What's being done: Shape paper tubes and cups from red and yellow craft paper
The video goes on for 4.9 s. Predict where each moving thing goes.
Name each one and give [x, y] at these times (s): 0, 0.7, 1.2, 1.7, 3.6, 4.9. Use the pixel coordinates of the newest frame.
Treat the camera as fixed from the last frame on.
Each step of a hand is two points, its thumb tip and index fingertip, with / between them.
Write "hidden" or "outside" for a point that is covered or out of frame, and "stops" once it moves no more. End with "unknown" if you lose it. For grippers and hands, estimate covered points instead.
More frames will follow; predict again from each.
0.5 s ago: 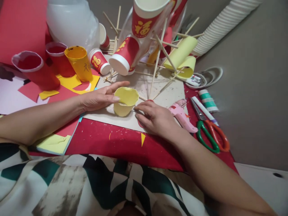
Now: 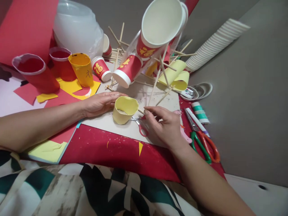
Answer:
short yellow paper cup: [125, 110] [124, 110] [121, 111] [117, 115] hidden [127, 110]
left hand: [124, 95]/[128, 99] [122, 94]/[129, 102] [122, 94]/[124, 101] [118, 104]/[119, 106] unknown
right hand: [146, 112]/[142, 111] [134, 99]/[131, 99] [129, 99]/[129, 104] [122, 102]/[121, 105] [101, 131]/[98, 101] [135, 100]/[117, 101]

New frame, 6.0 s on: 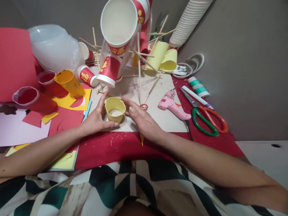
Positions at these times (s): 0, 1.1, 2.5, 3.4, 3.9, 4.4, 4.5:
short yellow paper cup: [115, 110] [119, 115] [123, 117] [119, 115] [117, 114] [115, 113] [115, 111]
left hand: [122, 125]/[109, 88] [117, 108]/[123, 113] [119, 130]/[119, 94] [119, 130]/[114, 93] [118, 129]/[114, 93] [118, 126]/[111, 91] [117, 124]/[110, 89]
right hand: [129, 107]/[119, 98] [125, 121]/[116, 108] [127, 108]/[134, 120] unknown

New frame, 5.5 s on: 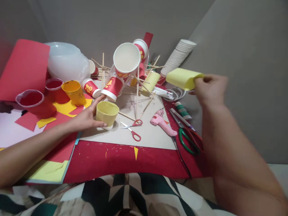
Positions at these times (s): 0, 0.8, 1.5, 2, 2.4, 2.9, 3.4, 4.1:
short yellow paper cup: [107, 114] [94, 115] [95, 111] stops
yellow paper tube: [184, 79] [122, 143] [119, 155] [122, 145] [122, 142] [119, 142] stops
yellow paper tube: [151, 82] [151, 82] [151, 82] [151, 82] [151, 82] [151, 82] [164, 77] hidden
left hand: [109, 126]/[105, 94] [91, 127]/[88, 96] [122, 155]/[130, 146] [119, 138]/[118, 141] [119, 137]/[121, 139] [118, 134]/[120, 136] stops
right hand: [189, 73]/[184, 77] [125, 146]/[127, 142] [121, 143]/[124, 147] [142, 146]/[128, 136] outside/[128, 190] [158, 70]/[157, 70] [171, 69]/[170, 70] unknown

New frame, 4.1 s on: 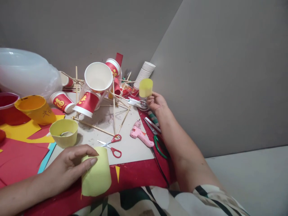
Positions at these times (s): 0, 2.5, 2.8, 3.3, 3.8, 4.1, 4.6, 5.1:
yellow paper tube: [96, 172] [110, 166] [109, 171] [112, 176] [150, 111] [132, 109] stops
yellow paper tube: hidden [135, 134] [127, 137] [127, 148] [127, 148] [127, 148] [127, 148] [124, 143]
left hand: [95, 159]/[97, 160] [98, 155]/[97, 152] [97, 156]/[96, 153] [100, 157]/[98, 157] [102, 168]/[102, 168] [103, 170]/[102, 170] outside outside

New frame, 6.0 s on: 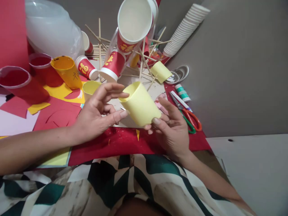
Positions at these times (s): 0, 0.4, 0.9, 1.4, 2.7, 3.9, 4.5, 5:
yellow paper tube: [140, 104] [130, 100] [132, 106] [131, 109] [130, 114] [128, 131] [130, 102] [141, 109]
small red-handled scissors: [133, 112] [133, 112] [138, 115] hidden [181, 98] stops
pink hot glue gun: [162, 103] [162, 103] [162, 103] [162, 103] [208, 55] [181, 88] stops
left hand: [128, 113]/[124, 93] [118, 103]/[114, 102] [122, 109]/[119, 111] [119, 111]/[121, 111] [121, 118]/[122, 118] [126, 128]/[128, 131] [124, 112]/[128, 103] [131, 113]/[134, 100]
right hand: [151, 118]/[154, 101] [149, 112]/[148, 105] [140, 117]/[141, 116] [173, 105]/[174, 106] [201, 65]/[201, 64] [132, 130]/[130, 127] [132, 111]/[133, 108] [136, 111]/[133, 107]

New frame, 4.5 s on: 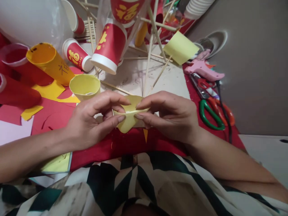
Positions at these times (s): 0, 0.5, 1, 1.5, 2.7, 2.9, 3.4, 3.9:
yellow paper tube: [128, 113] [138, 118] [144, 118] [140, 117] [135, 114] [135, 115] [134, 110] [136, 112]
left hand: [124, 118]/[129, 106] [133, 119]/[136, 102] [136, 122]/[136, 109] [128, 120]/[132, 111] [129, 121]/[132, 120] [128, 122]/[129, 121] [124, 127]/[124, 129] [125, 126]/[132, 122]
right hand: [135, 116]/[136, 112] [141, 116]/[136, 112] [145, 118]/[141, 117] [144, 117]/[139, 120] [140, 115]/[137, 122] [141, 115]/[138, 121] [142, 124]/[130, 113] [144, 120]/[133, 119]

